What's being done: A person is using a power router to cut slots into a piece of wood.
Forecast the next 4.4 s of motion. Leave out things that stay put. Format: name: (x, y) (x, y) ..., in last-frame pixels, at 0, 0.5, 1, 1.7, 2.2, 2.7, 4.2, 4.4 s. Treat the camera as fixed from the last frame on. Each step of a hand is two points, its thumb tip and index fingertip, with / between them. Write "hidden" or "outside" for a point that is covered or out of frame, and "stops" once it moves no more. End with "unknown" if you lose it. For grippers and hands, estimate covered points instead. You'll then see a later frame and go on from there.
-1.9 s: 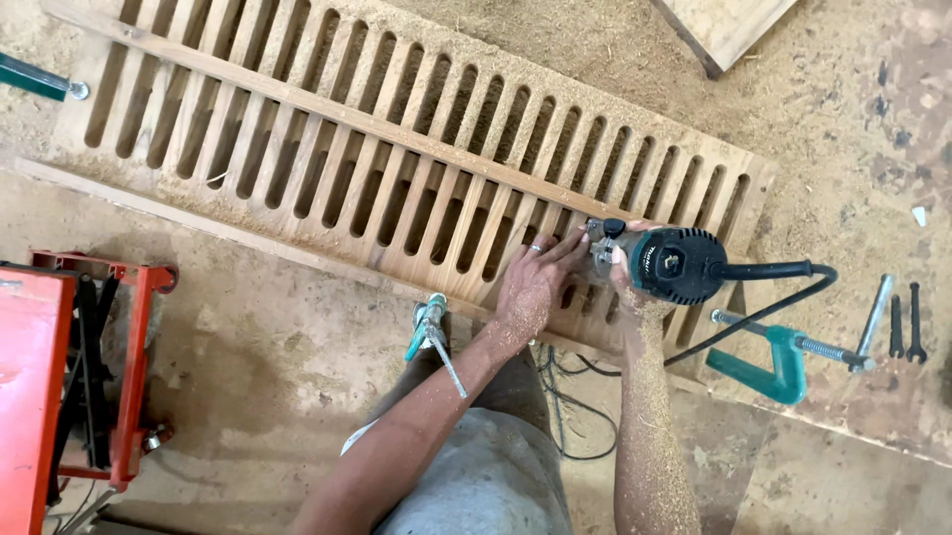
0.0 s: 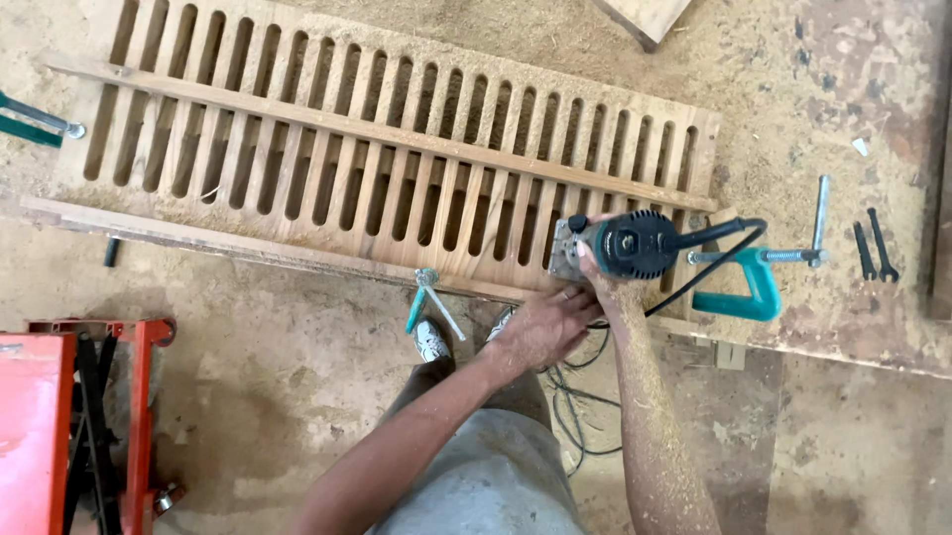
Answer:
teal and black corded trim router: (622, 247) (618, 234) (619, 262) (615, 268) (621, 235) (622, 198) (613, 250) (612, 265)
left hand: (587, 335)/(595, 315) (543, 322)/(560, 288) (547, 315)/(553, 230) (546, 318)/(553, 236) (544, 315)/(553, 230) (548, 314)/(553, 222) (543, 319)/(556, 249) (549, 318)/(557, 237)
right hand: (579, 257)/(588, 239) (589, 229)/(573, 214) (583, 251)/(586, 227) (563, 251)/(611, 227) (567, 237)/(598, 215) (565, 209)/(581, 175) (565, 251)/(585, 221) (564, 265)/(587, 234)

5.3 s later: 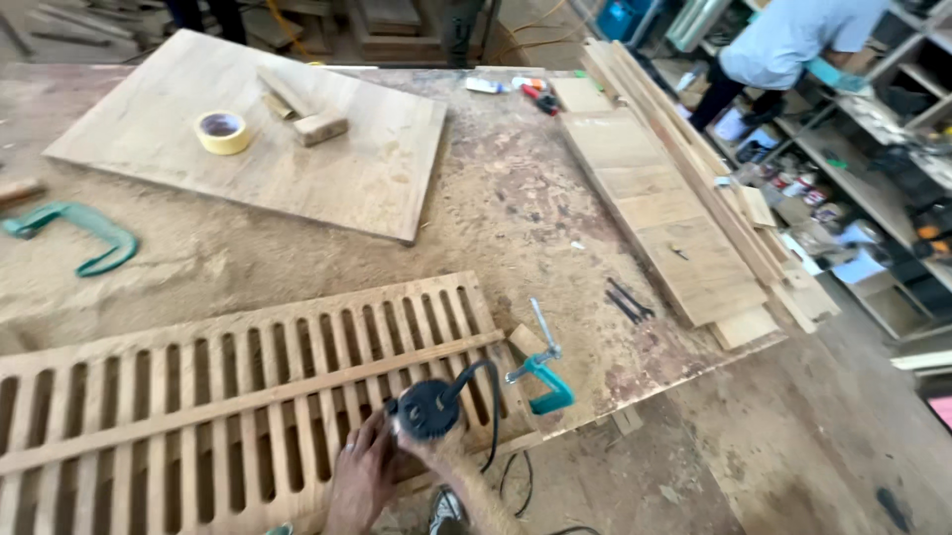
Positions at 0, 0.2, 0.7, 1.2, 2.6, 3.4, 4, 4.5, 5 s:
teal and black corded trim router: (422, 412) (424, 387) (421, 376) (432, 388) (425, 346) (424, 344) (438, 340) (454, 365) (467, 391)
left hand: (395, 458)/(394, 412) (401, 438)/(396, 400) (396, 420)/(391, 384) (405, 438)/(397, 398) (412, 423)/(394, 393) (422, 411)/(405, 399) (433, 410)/(415, 393) (438, 437)/(414, 398) (433, 446)/(414, 403)
right hand: (495, 355)/(475, 339) (483, 342)/(462, 330) (470, 305)/(450, 298) (457, 370)/(437, 368) (382, 355)/(410, 332) (373, 348)/(409, 347) (398, 347)/(426, 325) (477, 354)/(444, 341) (482, 371)/(459, 366)

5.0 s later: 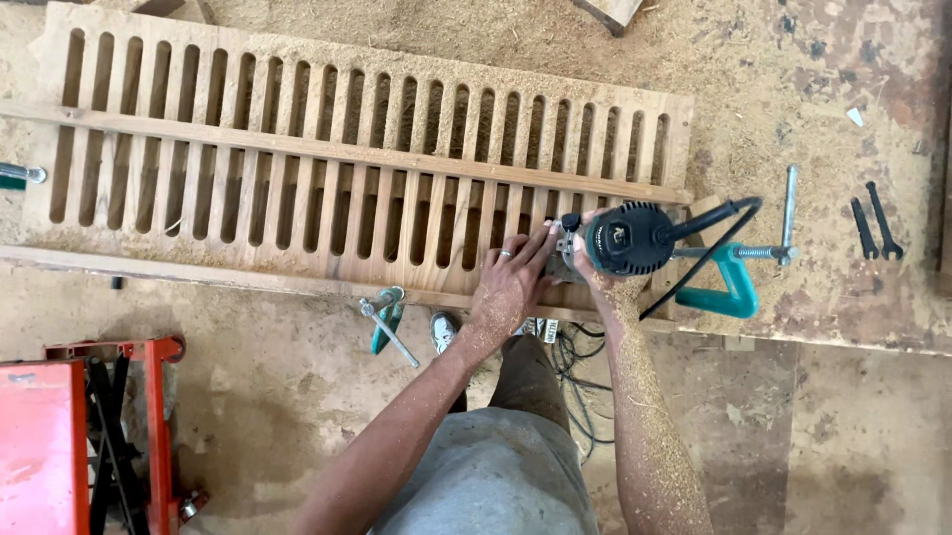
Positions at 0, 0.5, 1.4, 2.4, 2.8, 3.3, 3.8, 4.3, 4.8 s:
teal and black corded trim router: (616, 242) (618, 235) (627, 215) (623, 254) (623, 253) (628, 227) (625, 257) (625, 276) (617, 280)
left hand: (557, 282)/(556, 230) (542, 267)/(555, 221) (552, 253)/(558, 205) (561, 334)/(554, 245) (567, 327)/(574, 285) (546, 329)/(547, 296) (563, 328)/(567, 226) (561, 325)/(565, 239) (556, 324)/(560, 242)
right hand: (641, 227)/(616, 210) (624, 214)/(627, 226) (582, 209)/(596, 190) (567, 248)/(594, 222) (563, 244)/(605, 211) (571, 224)/(596, 186) (565, 250)/(596, 222) (566, 263)/(597, 239) (561, 270)/(587, 250)

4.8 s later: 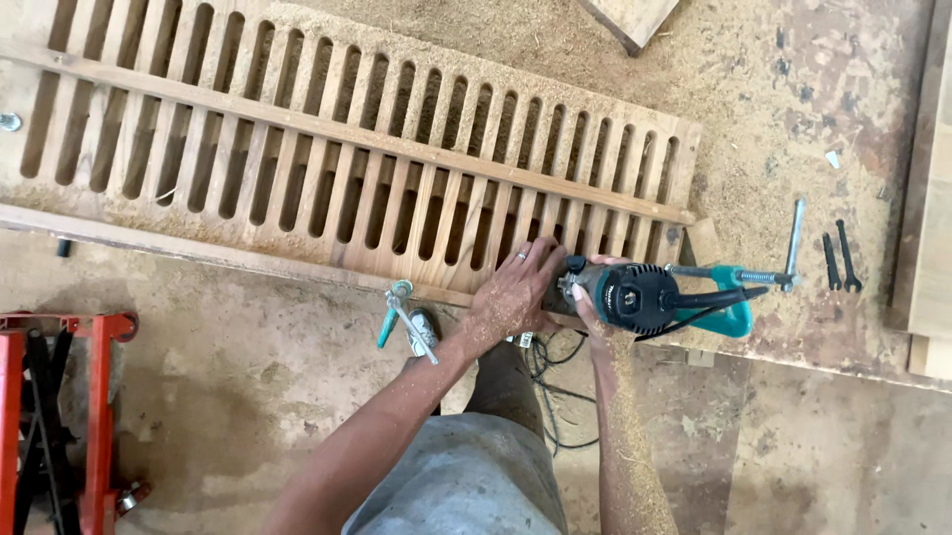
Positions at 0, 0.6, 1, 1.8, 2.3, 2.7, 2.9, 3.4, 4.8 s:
teal and black corded trim router: (622, 296) (626, 264) (637, 232) (636, 237) (627, 282) (625, 297) (618, 298) (628, 244) (621, 256)
left hand: (555, 334)/(567, 254) (558, 301)/(560, 243) (559, 259)/(566, 219) (566, 268)/(572, 229) (571, 314)/(568, 264) (564, 333)/(562, 282) (559, 335)/(558, 284) (572, 293)/(564, 243) (561, 288)/(577, 240)
right hand: (570, 282)/(598, 265) (572, 248)/(603, 229) (573, 212)/(619, 190) (587, 227)/(617, 201) (583, 269)/(605, 249) (577, 284)/(607, 267) (574, 278)/(606, 261) (654, 245)/(641, 230) (639, 248)/(631, 220)

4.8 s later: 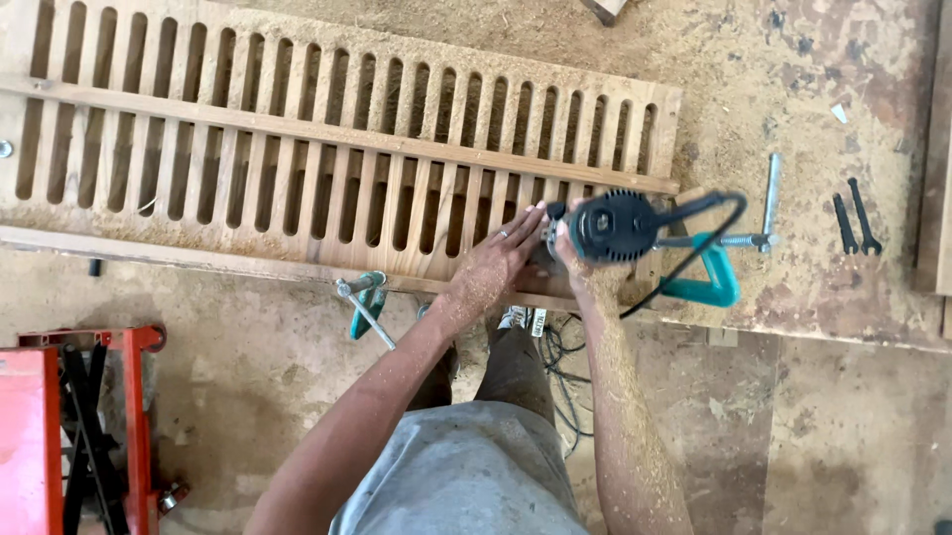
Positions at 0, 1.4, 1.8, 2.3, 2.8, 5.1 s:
teal and black corded trim router: (601, 230) (608, 156) (623, 155) (639, 163) (643, 202) (643, 207)
left hand: (542, 269)/(553, 217) (571, 235)/(560, 207) (588, 241)/(570, 218) (592, 244)/(579, 211) (583, 266)/(576, 217) (568, 246)/(571, 207)
right hand: (620, 221)/(609, 193) (559, 145)/(611, 143) (575, 141)/(617, 137) (599, 152)/(651, 139) (616, 199)/(621, 170) (593, 215)/(629, 180)

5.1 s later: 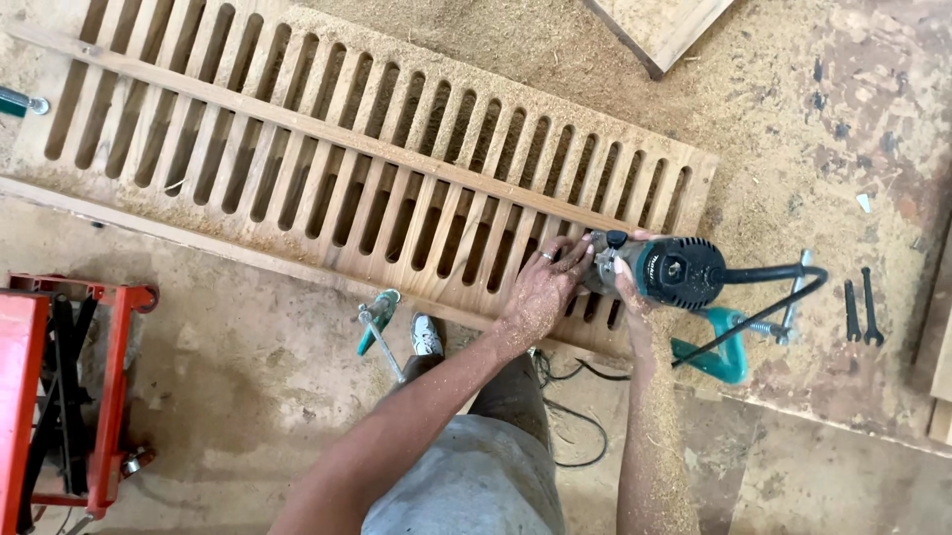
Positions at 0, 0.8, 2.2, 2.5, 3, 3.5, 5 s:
teal and black corded trim router: (663, 270) (648, 317) (646, 324) (645, 335) (636, 335) (646, 305) (654, 283)
left hand: (581, 291)/(591, 255) (550, 332)/(580, 295) (568, 366)/(588, 277) (566, 363)/(585, 284) (563, 364)/(583, 281) (573, 325)/(583, 263) (583, 301)/(591, 257)
right hand: (614, 270)/(655, 244) (589, 294)/(632, 276) (595, 299)/(630, 286) (589, 304)/(622, 291) (574, 319)/(612, 296) (581, 290)/(621, 271) (598, 272)/(643, 251)

